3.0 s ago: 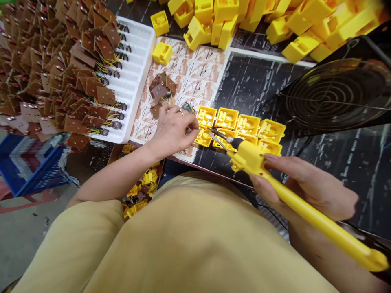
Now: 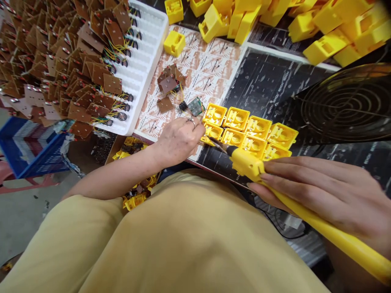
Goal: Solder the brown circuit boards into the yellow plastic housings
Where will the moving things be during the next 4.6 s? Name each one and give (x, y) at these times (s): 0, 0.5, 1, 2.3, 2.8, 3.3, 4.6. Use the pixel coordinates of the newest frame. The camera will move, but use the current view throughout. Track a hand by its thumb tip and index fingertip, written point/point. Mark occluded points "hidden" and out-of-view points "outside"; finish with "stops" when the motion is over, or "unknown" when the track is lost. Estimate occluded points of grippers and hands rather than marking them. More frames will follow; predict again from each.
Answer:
yellow soldering gun: hidden hidden hidden hidden (284, 153) (289, 164) hidden
left hand: (197, 131)/(197, 134) (199, 131)/(195, 135) (174, 91)/(173, 88) (199, 131)/(197, 133) (203, 133)/(201, 136) (204, 138)/(200, 139) (204, 135)/(201, 140)

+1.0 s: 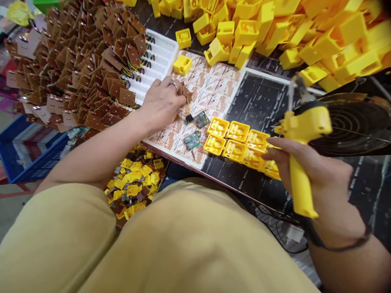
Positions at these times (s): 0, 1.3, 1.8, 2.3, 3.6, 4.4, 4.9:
yellow soldering gun: hidden hidden (284, 164) (289, 174) hidden hidden hidden
yellow plastic housing: (214, 145) (213, 146) (215, 150) (216, 150) (222, 148) (225, 151) (225, 151)
left hand: (182, 105)/(180, 103) (204, 141)/(202, 144) (207, 144)/(205, 146) (209, 148)/(205, 149) (209, 145)/(206, 150) (208, 144)/(206, 149) (200, 100)/(195, 99)

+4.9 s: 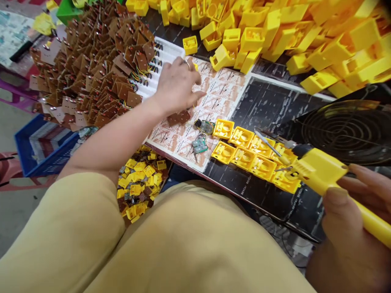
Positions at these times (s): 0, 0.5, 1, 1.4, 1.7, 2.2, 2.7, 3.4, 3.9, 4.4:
yellow soldering gun: hidden (359, 141) (277, 101) (302, 106) (354, 148) (323, 165) (300, 177) (280, 173) (292, 171) (303, 168)
brown circuit board with wires: hidden (238, 90) (206, 105) (189, 113) (176, 119) stops
small green circuit board: (207, 127) (207, 127) (207, 127) (207, 127) (221, 136) (224, 142) (226, 141) hidden hidden hidden
left hand: (204, 104)/(200, 102) (230, 93)/(233, 88) (214, 123)/(208, 115) (206, 127)/(201, 124) (223, 124)/(222, 126) (226, 135)/(228, 138) (223, 134)/(222, 139) (228, 135)/(227, 140) (230, 135)/(224, 140) (234, 131)/(232, 134)

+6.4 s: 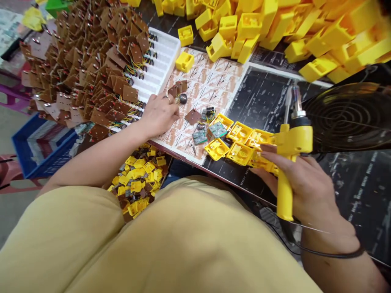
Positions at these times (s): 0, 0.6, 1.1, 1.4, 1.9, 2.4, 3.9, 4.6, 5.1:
yellow soldering gun: (293, 140) (325, 149) (286, 175) (278, 171) (283, 172) (351, 162) (287, 179) (282, 173) (279, 172)
left hand: (176, 115)/(175, 117) (220, 138)/(220, 143) (229, 136)/(224, 142) (228, 135)/(223, 140) (228, 135)/(222, 137) (232, 135)/(222, 138) (224, 136)/(219, 137) (226, 137)/(219, 138) (227, 138)/(219, 139)
right hand: (256, 168)/(261, 156) (274, 173)/(283, 168) (283, 191)/(301, 182) (278, 190)/(290, 191) (286, 194)/(299, 194) (308, 192)/(341, 160) (279, 197)/(301, 178) (286, 193)/(291, 194) (279, 189)/(291, 189)

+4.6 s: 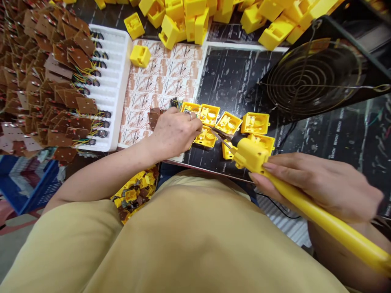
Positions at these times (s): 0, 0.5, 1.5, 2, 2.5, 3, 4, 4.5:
yellow soldering gun: (250, 155) (247, 155) (243, 164) (262, 140) (282, 114) (239, 91) (249, 83) (252, 81)
brown circuit board with wires: (155, 117) (155, 117) (155, 117) (155, 117) (155, 117) (153, 127) (188, 96) (211, 77)
yellow plastic housing: (206, 138) (206, 138) (206, 138) (206, 138) (206, 138) (206, 138) (206, 138) (181, 104)
left hand: (196, 129)/(192, 132) (197, 130)/(192, 133) (195, 134)/(191, 141) (192, 134)/(187, 140) (197, 136)/(193, 137) (172, 107)/(160, 109) unknown
right hand: (257, 174)/(260, 175) (251, 172)/(257, 171) (250, 183)/(260, 182) unknown

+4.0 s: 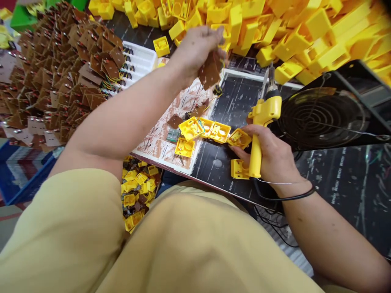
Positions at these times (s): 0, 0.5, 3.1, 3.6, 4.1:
yellow soldering gun: (265, 112) (269, 111) (363, 204) (331, 193) (281, 195)
brown circuit board with wires: (206, 115) (230, 101) stops
yellow plastic housing: (205, 128) (205, 128) (225, 132) stops
yellow plastic housing: (191, 128) (199, 120) (232, 162) stops
yellow plastic housing: (239, 138) (241, 138) (272, 149) stops
right hand: (231, 146)/(240, 130) (234, 146)/(242, 130) outside/(364, 177) (357, 201)/(373, 182) (279, 215)/(283, 209)

